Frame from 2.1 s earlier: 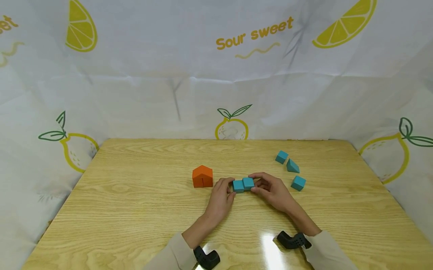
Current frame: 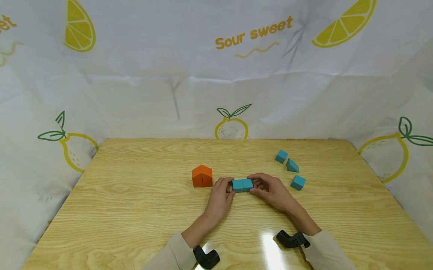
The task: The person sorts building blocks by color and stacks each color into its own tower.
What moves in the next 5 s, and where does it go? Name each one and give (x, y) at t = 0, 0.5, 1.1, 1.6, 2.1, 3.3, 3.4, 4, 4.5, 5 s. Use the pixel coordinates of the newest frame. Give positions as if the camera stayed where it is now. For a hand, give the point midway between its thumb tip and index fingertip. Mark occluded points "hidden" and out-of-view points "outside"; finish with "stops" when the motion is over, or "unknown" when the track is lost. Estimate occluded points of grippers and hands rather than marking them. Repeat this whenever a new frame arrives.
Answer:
right hand: (254, 185) (254, 185) (259, 179) (272, 171) (296, 166) (306, 179) (306, 180) (304, 183) (304, 182) (300, 180)

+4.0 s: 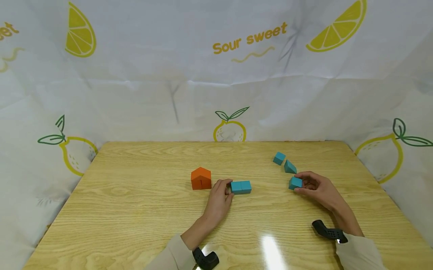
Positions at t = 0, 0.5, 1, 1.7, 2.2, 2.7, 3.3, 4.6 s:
teal cube block: (296, 183) (295, 183) (290, 182) (279, 179) (266, 178) (252, 181) (242, 184) (237, 182)
right hand: (302, 184) (302, 183) (297, 181) (285, 179) (272, 179) (258, 182) (248, 184) (245, 183)

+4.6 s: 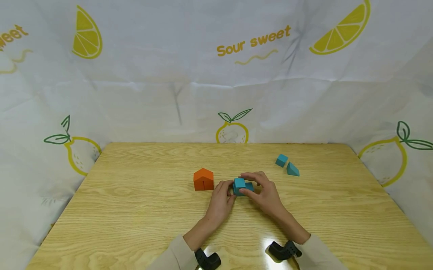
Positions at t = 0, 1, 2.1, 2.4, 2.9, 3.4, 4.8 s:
right hand: (247, 184) (248, 184) (282, 165) (294, 163) (294, 160) (290, 160) (290, 160)

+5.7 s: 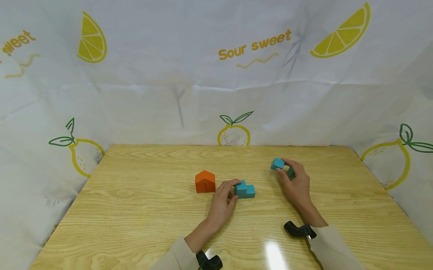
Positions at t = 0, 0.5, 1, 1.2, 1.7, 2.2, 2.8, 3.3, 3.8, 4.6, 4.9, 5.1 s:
teal cube block: (277, 164) (270, 171) (260, 179) (256, 182) (253, 184) stops
right hand: (285, 166) (278, 172) (268, 180) (265, 183) (261, 185) (259, 186) (258, 186) (258, 186) (260, 186) (280, 173) (293, 169) (297, 169)

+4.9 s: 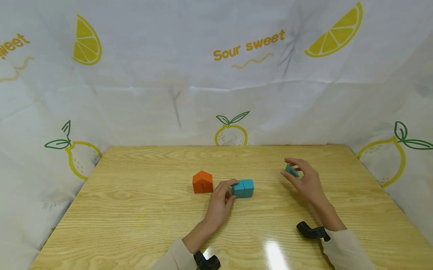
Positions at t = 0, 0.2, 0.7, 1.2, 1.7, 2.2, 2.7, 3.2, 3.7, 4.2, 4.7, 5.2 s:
teal triangular block: (292, 171) (292, 171) (292, 171) (291, 172) (288, 171) (291, 171) (285, 170) (274, 170) (259, 175) (250, 181) (244, 182) (243, 183)
right hand: (290, 168) (294, 168) (295, 169) (295, 172) (293, 172) (293, 172) (289, 170) (280, 170) (264, 176) (255, 181) (251, 183) (250, 184)

